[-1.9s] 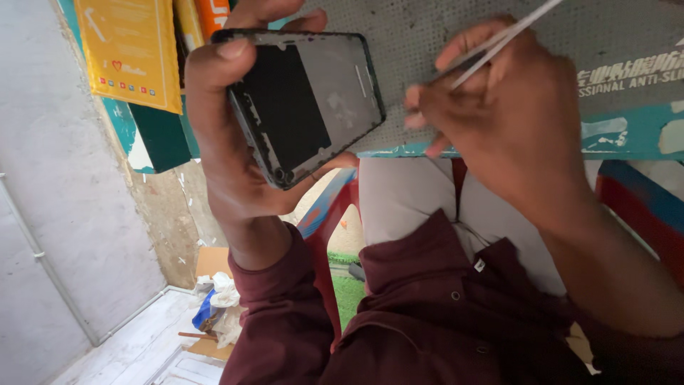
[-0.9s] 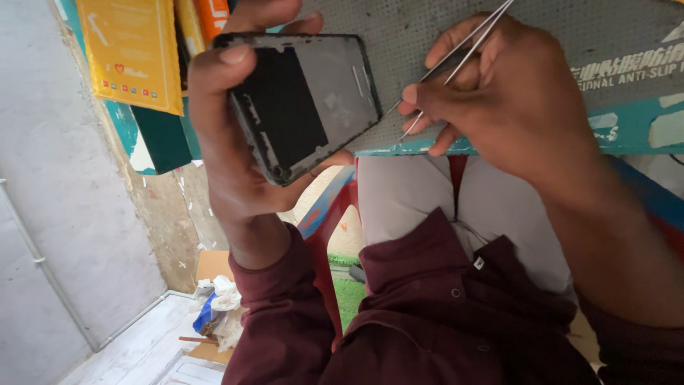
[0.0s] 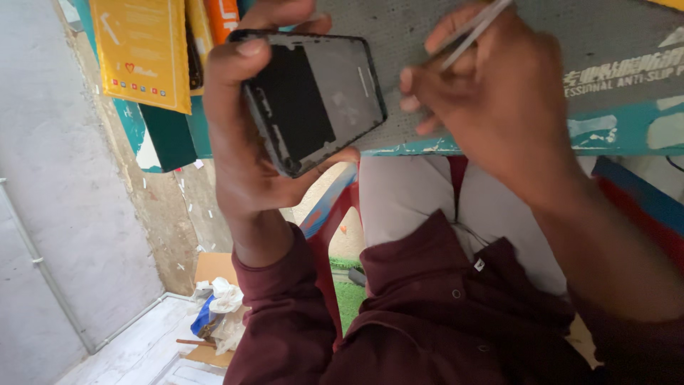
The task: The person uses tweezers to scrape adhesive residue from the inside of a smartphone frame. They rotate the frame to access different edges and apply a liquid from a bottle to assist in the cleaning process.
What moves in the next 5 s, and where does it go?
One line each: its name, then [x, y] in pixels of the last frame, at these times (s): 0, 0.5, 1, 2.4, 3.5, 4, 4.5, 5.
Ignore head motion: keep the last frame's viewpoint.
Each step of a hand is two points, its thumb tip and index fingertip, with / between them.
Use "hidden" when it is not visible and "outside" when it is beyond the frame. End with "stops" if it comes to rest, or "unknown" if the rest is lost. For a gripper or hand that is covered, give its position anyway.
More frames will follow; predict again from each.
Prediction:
black and silver smartphone frame: [313, 96] [316, 97] [316, 97] [320, 94] [231, 99] [305, 40] [340, 60] [349, 74]
metal tweezers: [460, 45] [452, 30] [434, 5] [439, 2] outside outside stops
left hand: [368, 163]/[261, 50] [368, 164]/[265, 59] [369, 162]/[264, 52] [370, 161]/[267, 51] [156, 121]/outside [223, 24]/outside outside [291, 13]/[359, 4]
right hand: [418, 57]/[437, 36] [413, 43]/[432, 20] [406, 13]/[412, 2] [396, 12]/[401, 12] outside [586, 58]/[609, 50] [482, 146]/[473, 141] [418, 146]/[393, 149]

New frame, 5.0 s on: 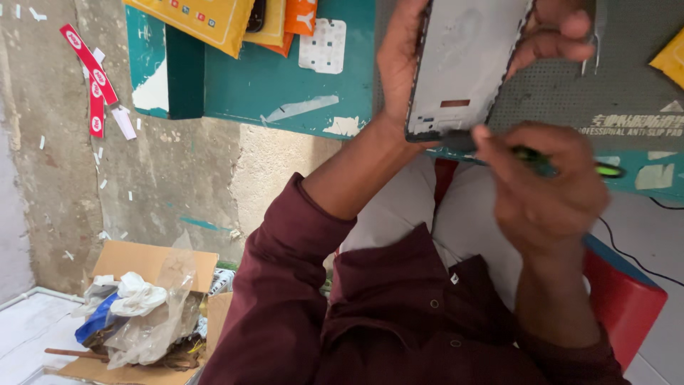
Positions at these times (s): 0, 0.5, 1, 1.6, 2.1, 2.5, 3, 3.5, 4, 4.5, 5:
black and silver smartphone frame: [467, 56] [459, 59] [463, 67] [456, 86] [477, 88] [460, 88] [464, 80] [471, 73] [478, 82] [472, 75] [468, 71]
green and black toothbrush: [534, 156] [541, 155] [516, 158] [545, 182] [489, 172] [611, 143] hidden hidden hidden hidden hidden
left hand: outside outside/[519, 0] outside/[524, 13] [399, 34]/[502, 44] [429, 45]/[490, 38] [427, 37]/[489, 32] [424, 37]/[486, 34] [430, 31]/[493, 30] stops
right hand: [484, 140]/[473, 136] [499, 138]/[480, 132] [460, 145]/[452, 144] [511, 173]/[504, 171] [453, 167]/[443, 169] [603, 166]/[599, 153] [519, 164]/[541, 130] [488, 169]/[515, 141] [516, 150]/[514, 146] [494, 146]/[495, 147] [485, 133]/[481, 134]

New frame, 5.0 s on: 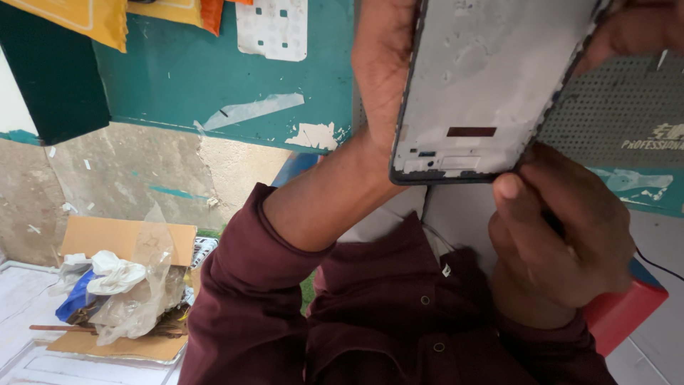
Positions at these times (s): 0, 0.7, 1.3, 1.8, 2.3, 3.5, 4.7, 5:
black and silver smartphone frame: [489, 80] [492, 80] [492, 81] [505, 75] [505, 73] [560, 222] [584, 117] [536, 79]
left hand: [438, 0]/[544, 17] outside/[537, 21] outside/[533, 23] outside/[548, 9] outside unknown
right hand: [502, 170]/[498, 180] [499, 177]/[502, 180] [526, 186]/[550, 171] [499, 172]/[545, 162] [529, 180]/[608, 107] outside outside outside

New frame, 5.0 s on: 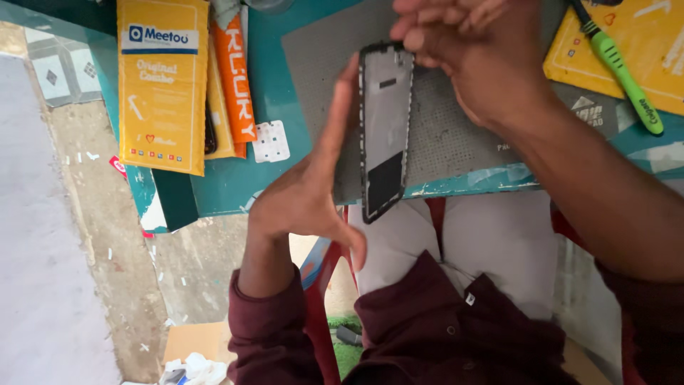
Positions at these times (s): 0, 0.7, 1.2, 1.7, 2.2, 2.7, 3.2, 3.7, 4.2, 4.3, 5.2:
metal tweezers: [465, 87] [465, 87] [465, 87] [447, 44] [428, 10] [419, 7] [419, 11] [412, 14] [417, 40] [417, 46] [432, 87]
left hand: [369, 268]/[334, 84] [400, 234]/[365, 64] [398, 219]/[370, 81] [402, 221]/[367, 95] [412, 211]/[372, 90] [415, 215]/[376, 96] [409, 226]/[371, 100] [406, 226]/[370, 101] [411, 223]/[375, 107] [410, 222]/[376, 109] [410, 217]/[372, 110]
right hand: [415, 34]/[411, 16] [378, 38]/[372, 9] [434, 40]/[457, 30] [452, 13]/[442, 23] [406, 47]/[415, 27] [400, 39]/[411, 37] [387, 44]/[402, 30] [384, 45]/[397, 38] [387, 56]/[401, 52] [387, 63]/[404, 59] [400, 99]/[429, 69]

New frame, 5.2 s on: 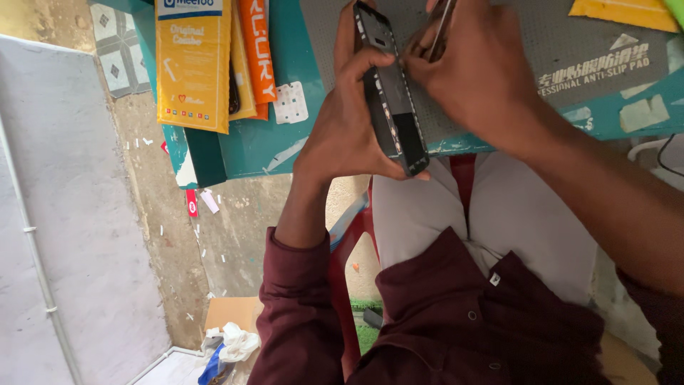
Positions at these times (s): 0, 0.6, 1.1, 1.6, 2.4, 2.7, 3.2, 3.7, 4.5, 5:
black and silver smartphone frame: [392, 91] [392, 92] [385, 65] [382, 56] [380, 62] [379, 65] [383, 67] [380, 68] [379, 73] [378, 74]
metal tweezers: [440, 28] [460, 66] [451, 50] [446, 48] [456, 58] [483, 70] [467, 67] [463, 66] [468, 78] [478, 89]
left hand: [427, 175]/[381, 57] [427, 181]/[379, 57] [416, 150]/[363, 32] [412, 131]/[352, 17] [411, 132]/[347, 18] [406, 135]/[348, 21] [409, 135]/[350, 18] [408, 136]/[348, 20] [408, 133]/[347, 21] [407, 136]/[344, 25]
right hand: [414, 51]/[439, 13] [418, 99]/[445, 61] [414, 83]/[445, 44] [417, 78]/[437, 43] [427, 90]/[442, 64] [452, 88]/[478, 58] [437, 77]/[462, 50] [435, 74]/[460, 51] [436, 87]/[454, 72] [442, 99]/[458, 81]

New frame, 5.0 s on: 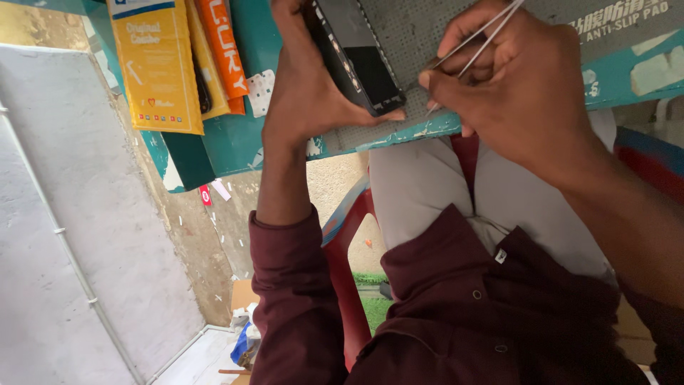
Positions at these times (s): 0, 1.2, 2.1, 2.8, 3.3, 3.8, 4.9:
black and silver smartphone frame: [356, 45] [356, 49] [358, 57] [360, 61] stops
left hand: [398, 112]/outside [396, 115]/outside [398, 119]/outside [405, 114]/[320, 18] stops

